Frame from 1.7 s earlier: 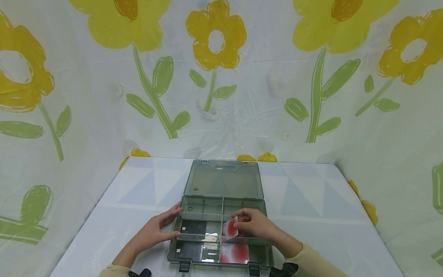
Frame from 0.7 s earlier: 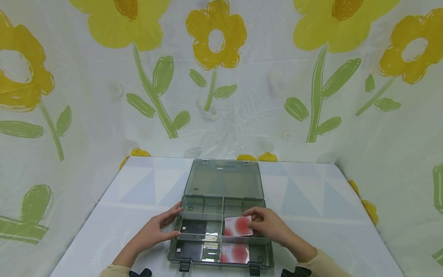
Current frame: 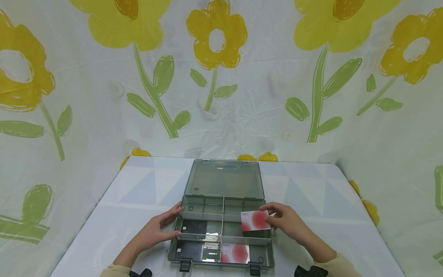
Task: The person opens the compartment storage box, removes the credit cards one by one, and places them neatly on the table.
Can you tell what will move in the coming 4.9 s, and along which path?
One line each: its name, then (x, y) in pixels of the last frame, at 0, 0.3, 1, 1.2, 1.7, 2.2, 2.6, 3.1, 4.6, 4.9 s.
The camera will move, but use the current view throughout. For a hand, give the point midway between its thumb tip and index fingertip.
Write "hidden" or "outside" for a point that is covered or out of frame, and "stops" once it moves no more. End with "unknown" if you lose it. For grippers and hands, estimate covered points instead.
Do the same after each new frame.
red and white credit card: (255, 221) (265, 218) (282, 209) (285, 210) (285, 214) stops
right hand: (260, 215) (269, 211) (288, 205) (290, 205) (289, 210) (288, 211) (288, 212) (287, 212) (281, 209) (277, 209)

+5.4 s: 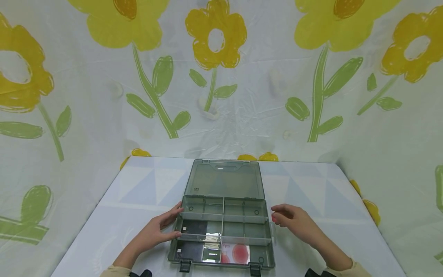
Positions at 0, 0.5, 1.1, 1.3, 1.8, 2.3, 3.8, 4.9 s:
right hand: (271, 213) (262, 225) (255, 246) (252, 249) (247, 252) (248, 250) (241, 237) (233, 246)

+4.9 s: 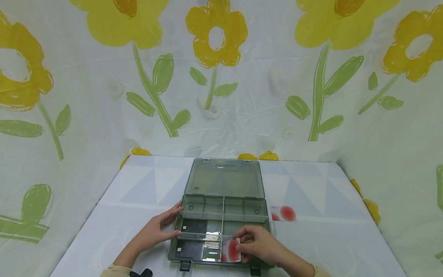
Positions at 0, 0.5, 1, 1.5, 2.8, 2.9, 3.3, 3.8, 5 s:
red and white credit card: (231, 250) (235, 251) (240, 246) (249, 236) (283, 219) (285, 219) (292, 221) (290, 229) (287, 231)
right hand: (233, 245) (238, 246) (245, 241) (254, 229) (287, 213) (290, 213) (298, 215) (295, 224) (294, 226)

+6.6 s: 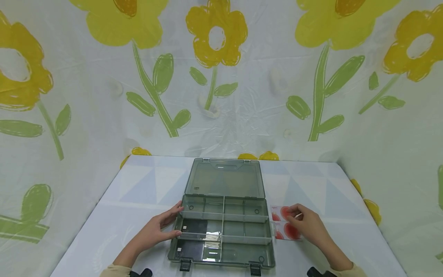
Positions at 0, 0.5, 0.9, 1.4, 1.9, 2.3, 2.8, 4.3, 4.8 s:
right hand: (286, 216) (276, 214) (265, 213) (252, 215) (237, 217) (224, 221) (211, 219) (200, 220) (200, 219)

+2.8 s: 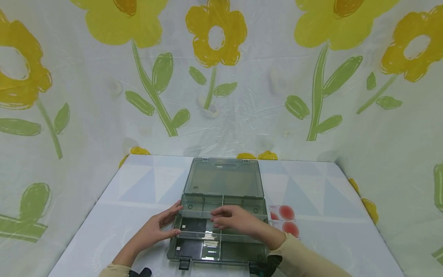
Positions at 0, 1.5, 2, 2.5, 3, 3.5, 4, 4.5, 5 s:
right hand: (211, 218) (199, 219) (199, 218) (198, 215) (196, 213) (192, 215) (187, 219) (188, 220) (192, 219)

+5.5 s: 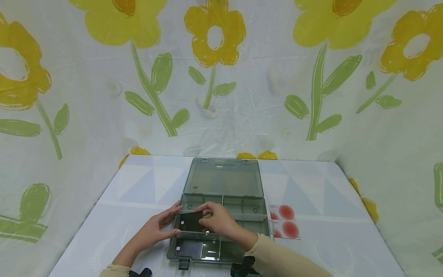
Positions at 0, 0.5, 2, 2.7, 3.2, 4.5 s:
black credit card: (192, 222) (197, 220) (231, 216) (249, 216) (261, 215) (298, 212)
right hand: (195, 219) (202, 216) (237, 212) (255, 211) (268, 210) (306, 209)

